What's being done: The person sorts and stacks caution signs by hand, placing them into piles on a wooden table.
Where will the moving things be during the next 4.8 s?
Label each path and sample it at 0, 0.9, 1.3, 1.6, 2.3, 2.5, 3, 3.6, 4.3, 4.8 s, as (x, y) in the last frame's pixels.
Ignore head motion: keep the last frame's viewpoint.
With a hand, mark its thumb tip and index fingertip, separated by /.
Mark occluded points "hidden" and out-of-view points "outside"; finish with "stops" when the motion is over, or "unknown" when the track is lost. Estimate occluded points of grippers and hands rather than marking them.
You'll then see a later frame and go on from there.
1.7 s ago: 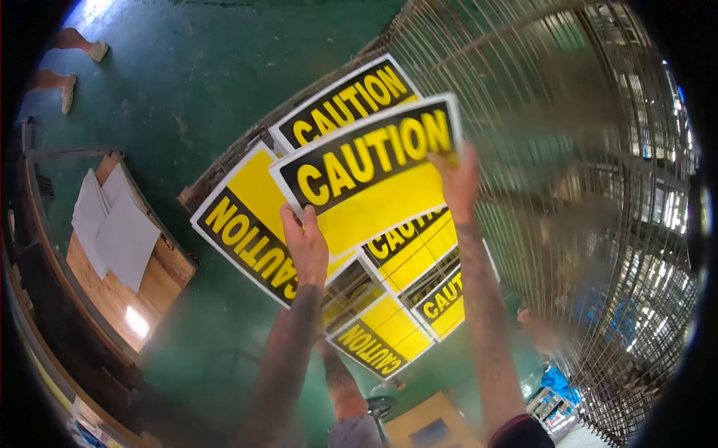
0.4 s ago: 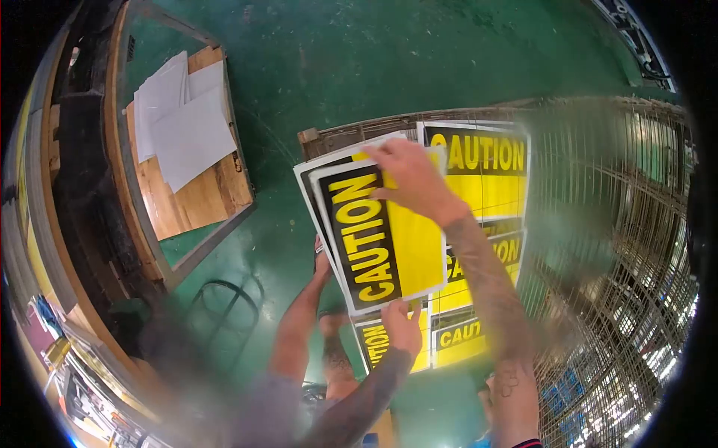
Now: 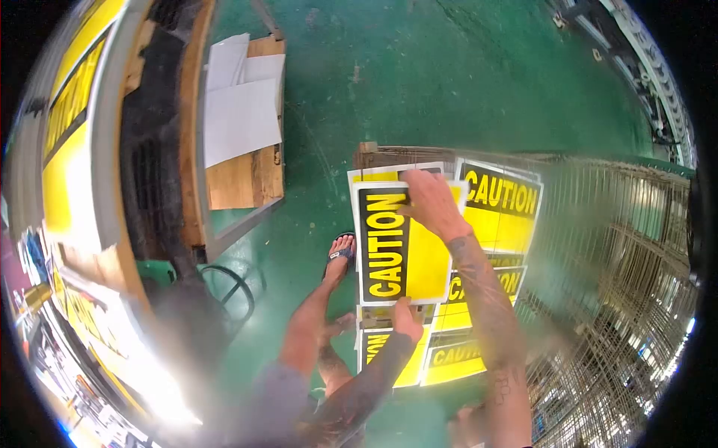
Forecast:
bunch of yellow caution signs: (406, 241) (123, 416) (106, 349) (104, 348) (117, 340) stops
bunch of yellow caution signs: (390, 358) (390, 358) (390, 358) (390, 358) (395, 350) (393, 346) (388, 345) (376, 357) (448, 355) (462, 295)
left hand: (407, 294)/(408, 294) (88, 385)/(74, 365) (87, 332)/(75, 312) (82, 331)/(70, 310) outside/(143, 441) (285, 416)/(293, 410) (372, 347)/(369, 330) (364, 383)/(363, 376) (458, 364)/(471, 355) (480, 292)/(488, 283)
right hand: (403, 210)/(404, 177) outside (136, 379)/(119, 360) (146, 383)/(144, 366) (348, 363)/(366, 356) (349, 359)/(365, 357) outside (406, 389)/(432, 371) (457, 375)/(454, 379) (475, 328)/(468, 333)

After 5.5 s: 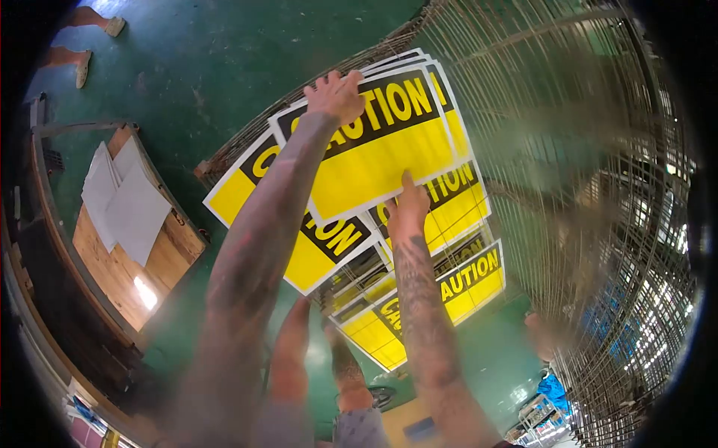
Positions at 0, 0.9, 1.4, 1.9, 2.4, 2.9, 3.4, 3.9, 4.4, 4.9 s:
bunch of yellow caution signs: (376, 140) (397, 228) (388, 326) outside hidden outside outside outside (142, 433) (146, 419)
yellow caution sign: (289, 218) (272, 214) (291, 261) (243, 403) hidden hidden hidden hidden hidden hidden
left hand: (360, 99)/(356, 77) (297, 229)/(286, 202) (240, 285)/(239, 267) unknown
right hand: (409, 173)/(405, 176) (435, 249)/(433, 233) (412, 355)/(400, 343) outside unknown

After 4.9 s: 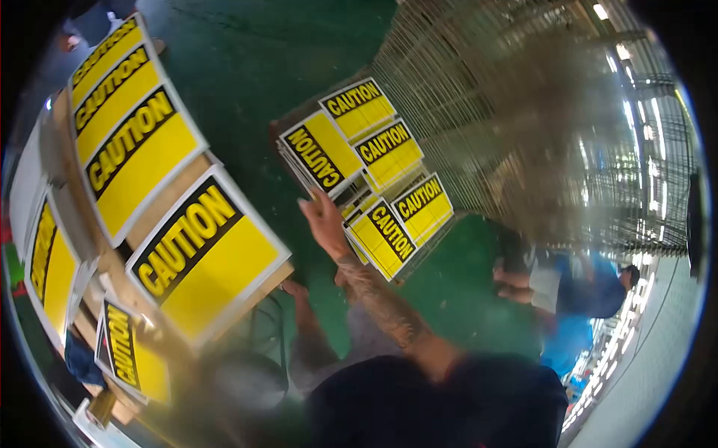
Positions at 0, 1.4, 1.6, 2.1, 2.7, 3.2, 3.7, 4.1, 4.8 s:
bunch of yellow caution signs: (381, 237) (409, 240) (422, 217) (416, 208) (392, 170) (390, 173) (323, 166) (312, 172) (356, 117)
left hand: (159, 313)/(141, 314) (385, 235)/(382, 233) (406, 224)/(401, 220) (402, 219)/(395, 218) (378, 178)/(366, 176) (374, 178)/(359, 179) (341, 186)/(341, 188) (326, 191)/(327, 192) (335, 113)/(323, 109)
right hand: (301, 211)/(311, 194) (511, 196)/(511, 193) (506, 202)/(505, 197) (441, 195)/(447, 189) (417, 158)/(424, 151) (406, 151)/(414, 144) (313, 135)/(309, 124) (314, 131)/(308, 116) (376, 101)/(383, 98)

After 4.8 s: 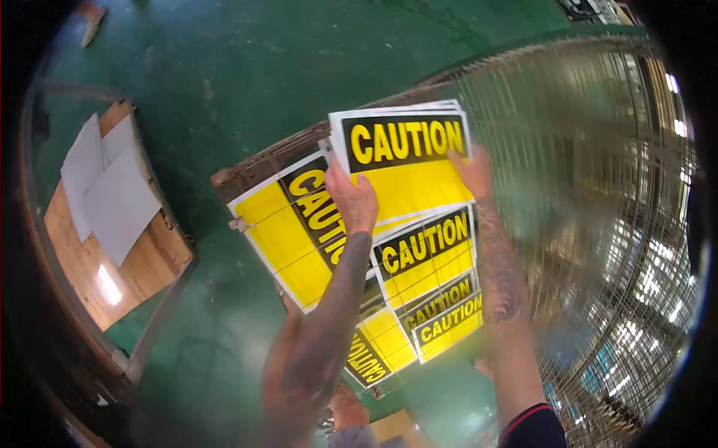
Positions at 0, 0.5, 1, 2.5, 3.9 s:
bunch of yellow caution signs: (404, 166) (446, 363) outside (138, 426) (132, 433)
left hand: (362, 176)/(337, 155) outside unknown
right hand: (451, 151)/(466, 145) (468, 350)/(470, 317) unknown

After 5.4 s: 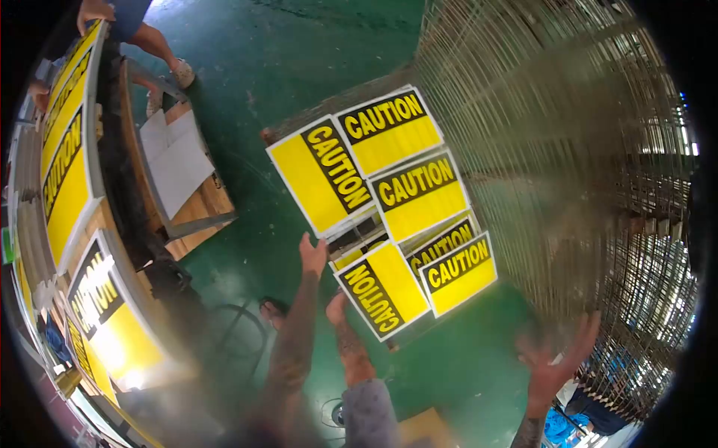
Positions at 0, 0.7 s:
left hand: (320, 239)/(307, 234) (357, 288)/(358, 274)
right hand: (540, 337)/(571, 315) (421, 301)/(443, 273)

